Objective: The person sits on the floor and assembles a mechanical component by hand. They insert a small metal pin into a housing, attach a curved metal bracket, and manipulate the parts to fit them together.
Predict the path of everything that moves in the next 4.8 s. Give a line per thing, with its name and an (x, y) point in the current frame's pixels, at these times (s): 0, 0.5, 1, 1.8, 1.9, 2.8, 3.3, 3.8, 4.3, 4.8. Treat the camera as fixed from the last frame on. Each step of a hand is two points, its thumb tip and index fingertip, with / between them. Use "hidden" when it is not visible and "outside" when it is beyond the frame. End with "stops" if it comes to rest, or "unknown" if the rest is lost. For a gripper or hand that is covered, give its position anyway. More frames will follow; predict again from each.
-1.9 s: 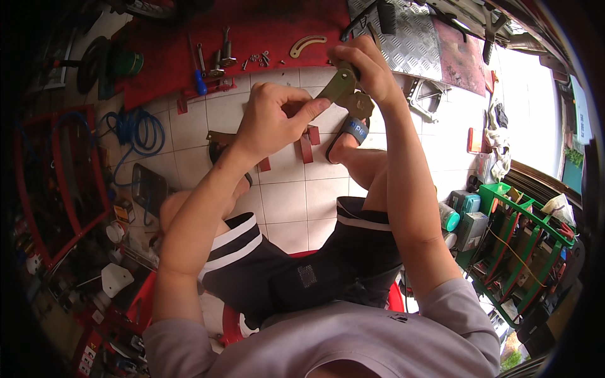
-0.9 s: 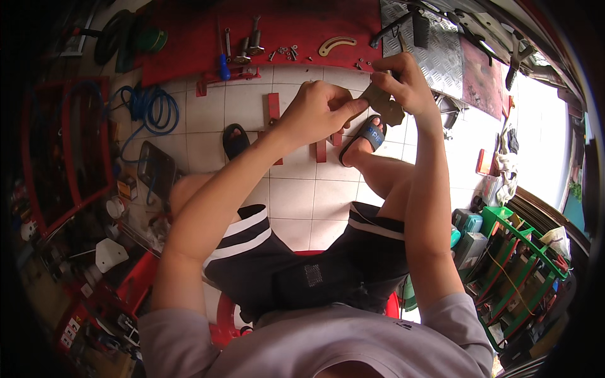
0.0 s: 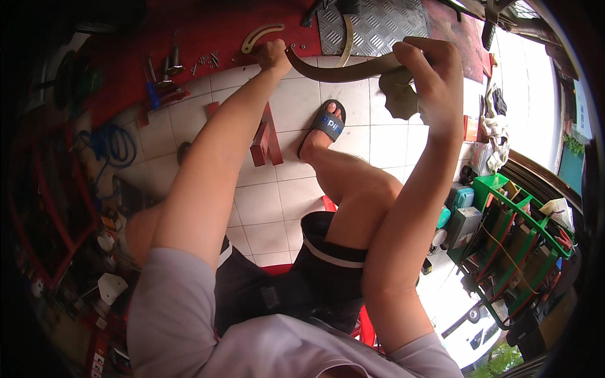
long curved metal arm: (342, 74) (301, 83) (220, 121) (128, 147) (127, 145) (184, 99) (183, 91) (143, 132) (198, 94) (144, 140)
metal housing with star knob: (401, 94) (357, 92) (262, 112) (213, 125) (213, 136) (220, 126) (219, 124) (221, 107) (217, 111) (206, 121)
small metal pin bushing: hidden (232, 20) (215, 37) (174, 96) (175, 93) (188, 74) hidden hidden hidden (202, 75)
left hand: (290, 51)/(283, 51) (231, 22)/(232, 19) (211, 90)/(224, 78) (157, 84)/(159, 86) (158, 81)/(158, 86) (168, 74)/(184, 79) (171, 70)/(197, 67) (186, 78)/(200, 75) (184, 78)/(198, 79) (180, 80)/(190, 82)
right hand: (398, 49)/(395, 50) (350, 46)/(348, 45) (227, 75)/(237, 76) (181, 66)/(218, 90) (175, 95)/(208, 104) (190, 83)/(206, 88) (187, 77)/(217, 88) (200, 41)/(236, 72) (197, 44)/(234, 75) (190, 87)/(211, 84)

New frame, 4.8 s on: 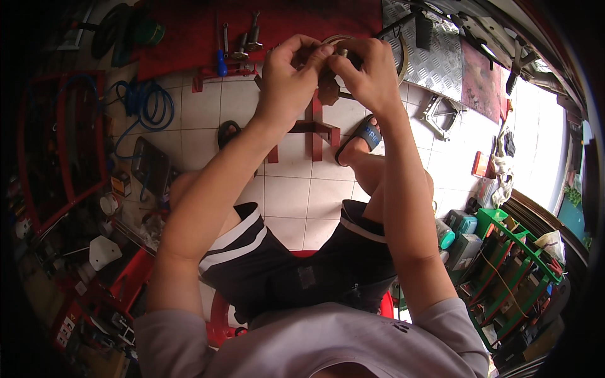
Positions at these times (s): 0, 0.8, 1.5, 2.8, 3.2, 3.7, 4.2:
long curved metal arm: (259, 82) (316, 140) (307, 113) (340, 115) (277, 99) (317, 65) (321, 86)
metal housing with star knob: (329, 88) (380, 111) (352, 78) (383, 102) (374, 90) (374, 85) (371, 102)
small metal pin bushing: (342, 53) (367, 77) (336, 55) hidden (363, 61) (352, 38) (345, 52)
left hand: (328, 47)/(327, 53) (368, 103)/(363, 101) (341, 69)/(342, 65) (375, 89)/(376, 86) (363, 74)/(360, 55) (350, 52)/(349, 35) (331, 43)/(338, 44)
right hand: (334, 57)/(338, 63) (364, 66)/(362, 69) (378, 29)/(363, 40) (370, 72)/(375, 77) (369, 47)/(359, 62) (377, 34)/(364, 57) (342, 64)/(350, 61)

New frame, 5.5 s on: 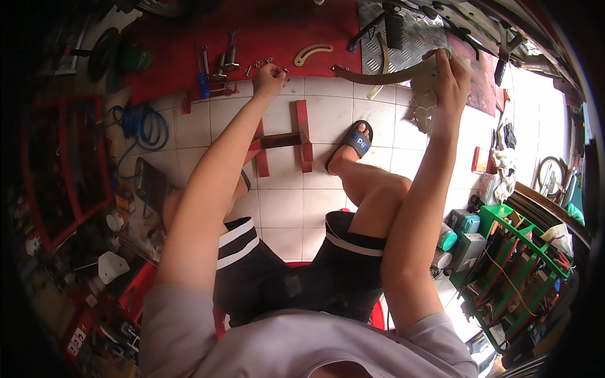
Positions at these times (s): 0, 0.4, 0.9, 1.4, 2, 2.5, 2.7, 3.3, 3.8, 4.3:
long curved metal arm: (386, 78) (391, 72) (345, 68) (294, 75) (278, 37) (269, 32) (239, 64) (243, 168) (255, 180) (261, 179)
metal housing with star knob: (424, 97) (434, 96) (421, 98) (393, 97) (380, 93) (372, 98) (361, 106) (324, 124) (327, 122) (322, 124)
left hand: (285, 74)/(282, 74) (330, 53)/(334, 56) (219, 44)/(249, 37) (166, 103)/(193, 86) (178, 116)/(178, 73) (211, 92)/(209, 53) (156, 79)/(163, 63) (301, 99)/(304, 97) (311, 100)/(313, 98) (310, 102)/(313, 100)
right hand: (441, 53)/(427, 59) (459, 61)/(441, 61) (453, 56)/(434, 51) (433, 46)/(399, 41) (421, 50)/(396, 32) (411, 49)/(387, 35) (380, 30)/(327, 31) (334, 36)/(295, 37) (353, 36)/(316, 27) (352, 33)/(315, 30)

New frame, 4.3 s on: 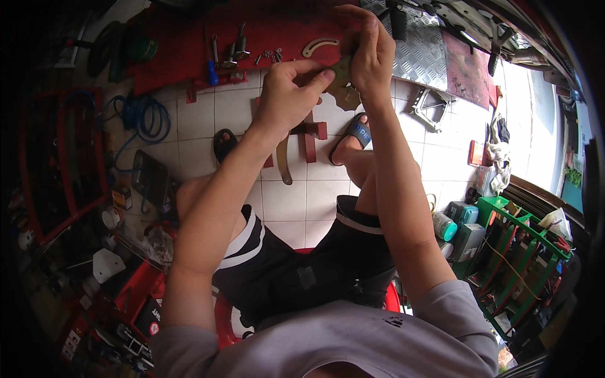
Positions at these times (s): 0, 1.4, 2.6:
long curved metal arm: (283, 146) (277, 112) (286, 69)
metal housing with star knob: (345, 92) (328, 80) (368, 61)
left hand: (331, 75)/(332, 75) (300, 65)/(310, 71) (290, 53)/(288, 80)
right hand: (374, 13)/(339, 12) (330, 53)/(332, 65) (369, 27)/(363, 43)

